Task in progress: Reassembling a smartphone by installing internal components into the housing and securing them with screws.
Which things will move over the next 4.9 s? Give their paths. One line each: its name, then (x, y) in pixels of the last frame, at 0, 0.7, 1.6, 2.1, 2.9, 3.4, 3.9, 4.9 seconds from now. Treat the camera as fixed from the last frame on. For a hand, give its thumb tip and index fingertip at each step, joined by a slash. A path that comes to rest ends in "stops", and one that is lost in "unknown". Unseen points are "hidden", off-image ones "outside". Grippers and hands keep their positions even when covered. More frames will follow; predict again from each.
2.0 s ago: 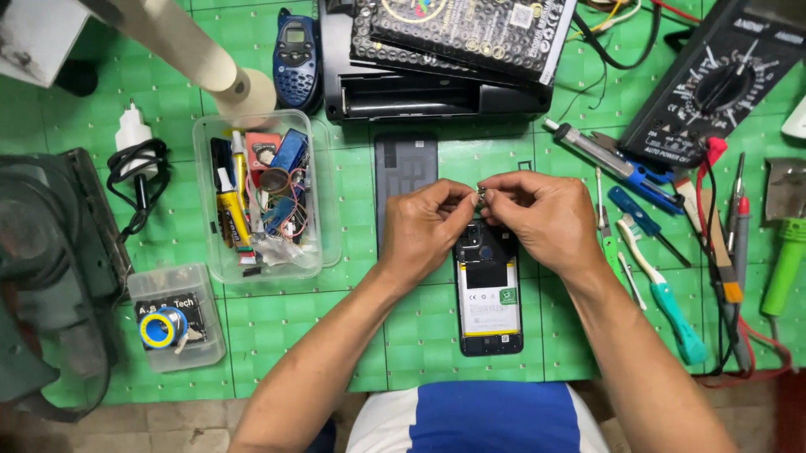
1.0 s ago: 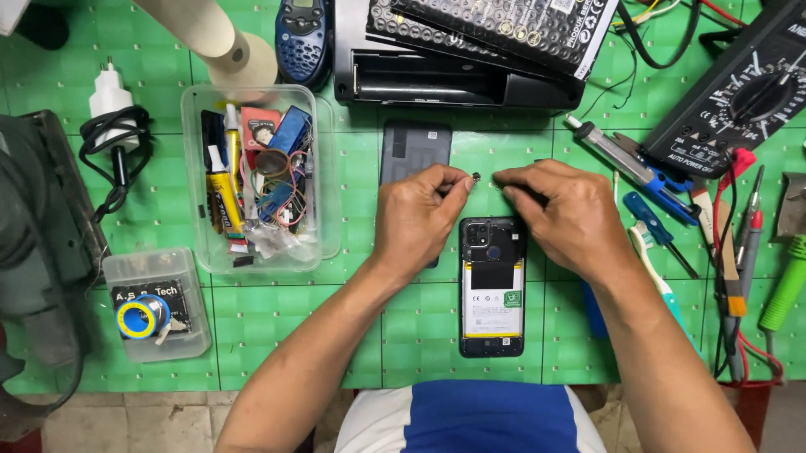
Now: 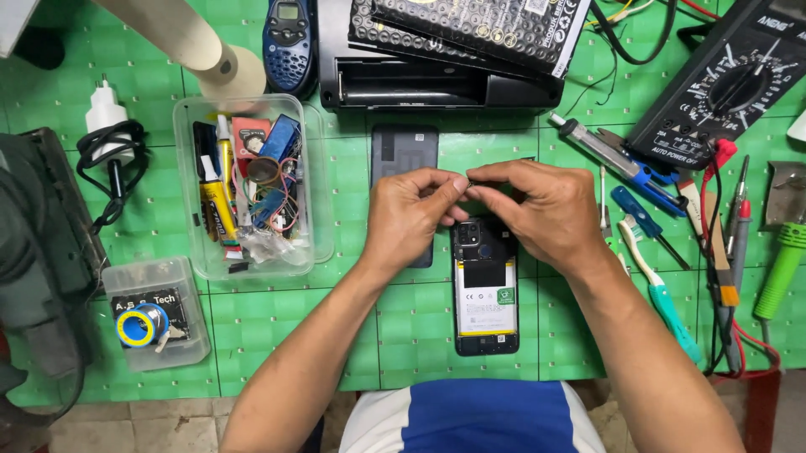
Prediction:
left hand: (462, 179)/(465, 182) (463, 186)/(465, 187) (472, 194)/(469, 195) (464, 188)/(469, 192) (462, 192)/(465, 195) (457, 188)/(457, 193) (454, 191)/(448, 198) (449, 183)/(452, 178)
right hand: (476, 188)/(474, 177) (474, 191)/(472, 174) (480, 189)/(469, 185) (481, 184)/(472, 180) (477, 187)/(468, 187) (493, 183)/(488, 180) (493, 189)/(480, 185) (495, 184)/(495, 182)

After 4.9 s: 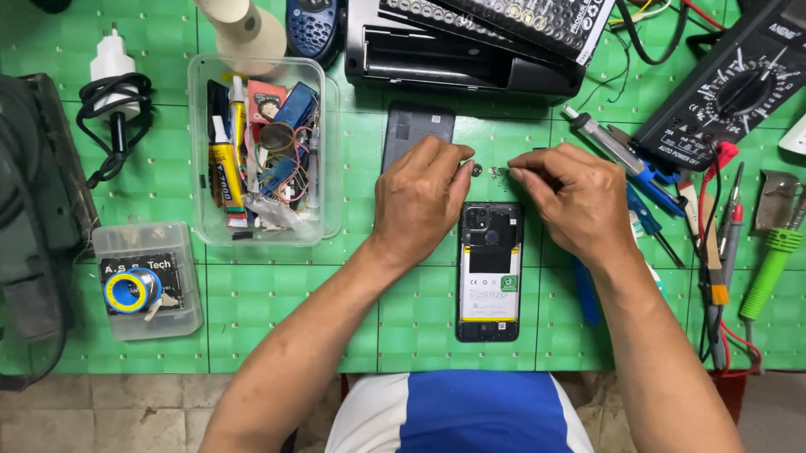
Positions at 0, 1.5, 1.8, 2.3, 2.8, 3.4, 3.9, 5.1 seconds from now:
blue-handled precision screwdriver: (586, 289) (643, 267) (621, 254) (629, 224) (572, 205) (567, 203) (570, 199) (566, 286)
left hand: (468, 163)/(472, 159) (419, 317)/(421, 303) (374, 331)/(376, 317) (379, 328)/(379, 314) (378, 326)/(377, 314) (378, 326)/(376, 315) (377, 325)/(376, 316) (486, 252)/(491, 248)
right hand: (512, 168)/(512, 166) (624, 272)/(636, 258) (611, 259)/(616, 245) (623, 231)/(623, 208) (567, 217)/(568, 209) (560, 213)/(564, 205) (565, 212)/(568, 203) (554, 288)/(551, 270)

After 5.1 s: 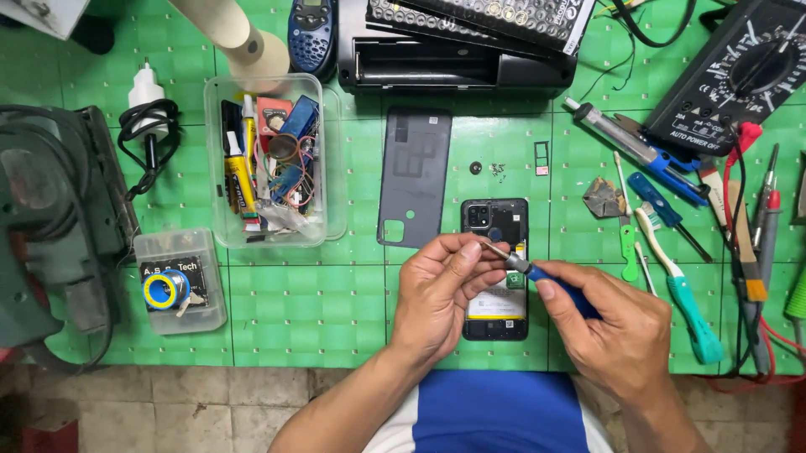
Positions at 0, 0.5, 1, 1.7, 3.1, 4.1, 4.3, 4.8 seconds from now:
blue-handled precision screwdriver: (544, 278) (544, 283) (546, 287) (545, 285) (479, 200) hidden hidden hidden
left hand: (476, 248)/(483, 244) (477, 252)/(486, 252) (481, 255)/(487, 254) (481, 258)/(493, 250) (541, 293)/(494, 228) stops
right hand: (544, 282)/(542, 264) (544, 287)/(541, 270) (547, 292)/(546, 274) (547, 291)/(545, 275) (523, 193)/(532, 214) (508, 207)/(505, 221) (494, 205)/(482, 207) (500, 206)/(485, 203)

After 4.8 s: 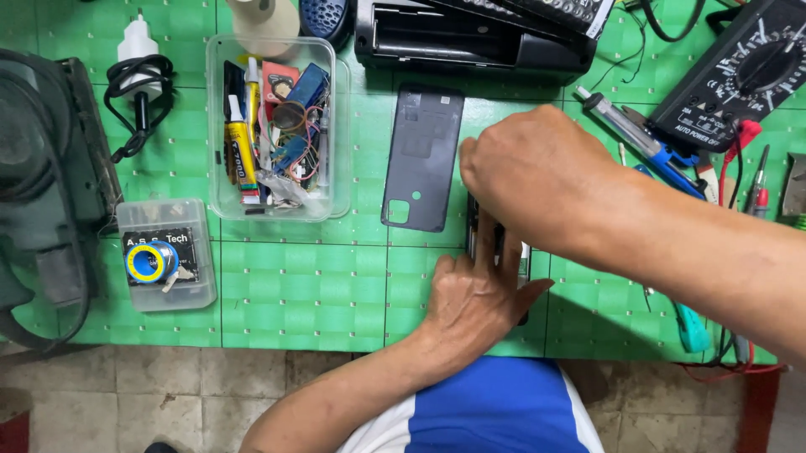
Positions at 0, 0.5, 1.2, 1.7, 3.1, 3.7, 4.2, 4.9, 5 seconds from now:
blue-handled precision screwdriver: hidden hidden hidden hidden (575, 186) (570, 246) (570, 252) (572, 259) (570, 260)
left hand: (548, 278)/(509, 212) (546, 279)/(508, 216) (546, 279)/(510, 220) (545, 280)/(511, 217) (464, 279)/(456, 250) (485, 234)/(495, 219) (505, 215)/(526, 214) (505, 222)/(509, 228) (505, 223)/(510, 229)
right hand: (520, 185)/(506, 181) (525, 187)/(517, 203) (512, 177)/(501, 183) (517, 185)/(509, 193) (568, 188)/(564, 176) (576, 251)/(567, 234) (574, 257)/(570, 238) (574, 264)/(569, 246) (573, 265)/(570, 247)

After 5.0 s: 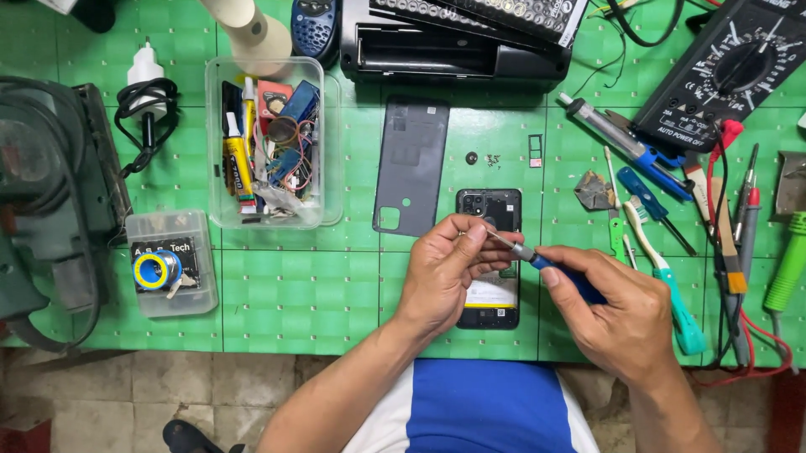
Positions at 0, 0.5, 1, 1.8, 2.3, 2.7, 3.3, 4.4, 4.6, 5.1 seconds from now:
blue-handled precision screwdriver: (545, 264) (546, 271) (544, 278) (555, 237) (530, 231) (526, 231) stops
left hand: (483, 229)/(488, 235) (481, 233)/(488, 239) (485, 236)/(490, 241) (531, 296)/(503, 238) (526, 281)/(505, 224) stops
right hand: (547, 269)/(545, 251) (549, 276)/(543, 258) (545, 282)/(540, 263) (572, 243)/(588, 247) (567, 225)/(582, 254) (577, 232)/(574, 251) (575, 223)/(566, 236) (577, 224)/(569, 238) (584, 226)/(572, 247) (575, 225)/(570, 242)

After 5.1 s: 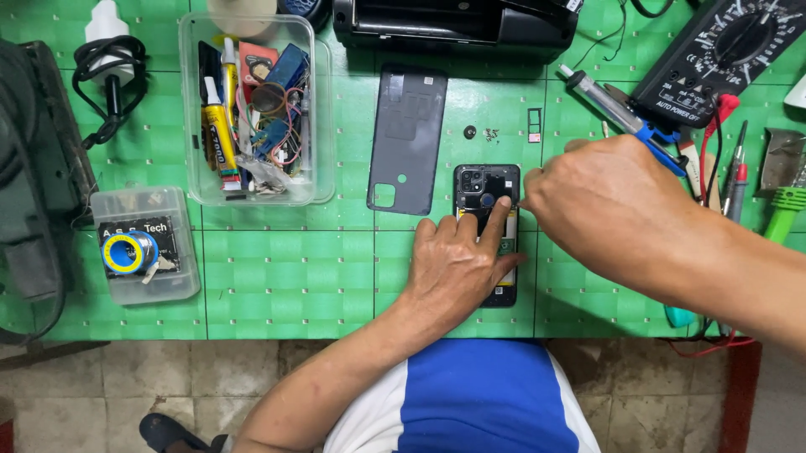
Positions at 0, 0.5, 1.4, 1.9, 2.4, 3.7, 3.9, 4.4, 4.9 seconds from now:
blue-handled precision screwdriver: (524, 204) (542, 190) (580, 160) (574, 151) (570, 148) (555, 209) (554, 210) (554, 215) (584, 210)
left hand: (522, 257)/(504, 200) (522, 255)/(503, 199) (526, 268)/(509, 200) (431, 290)/(428, 278) (436, 288)/(432, 275) (492, 169)/(498, 168) (491, 170)/(497, 171) (495, 171)/(500, 175) (491, 183)/(487, 148)
right hand: (579, 198)/(574, 215) (577, 197)/(568, 213) (576, 168)/(575, 144) (566, 153)/(563, 140) (564, 148)/(560, 137) (551, 214)/(553, 194) (550, 216)/(553, 196) (553, 220)/(554, 199) (579, 219)/(585, 195)

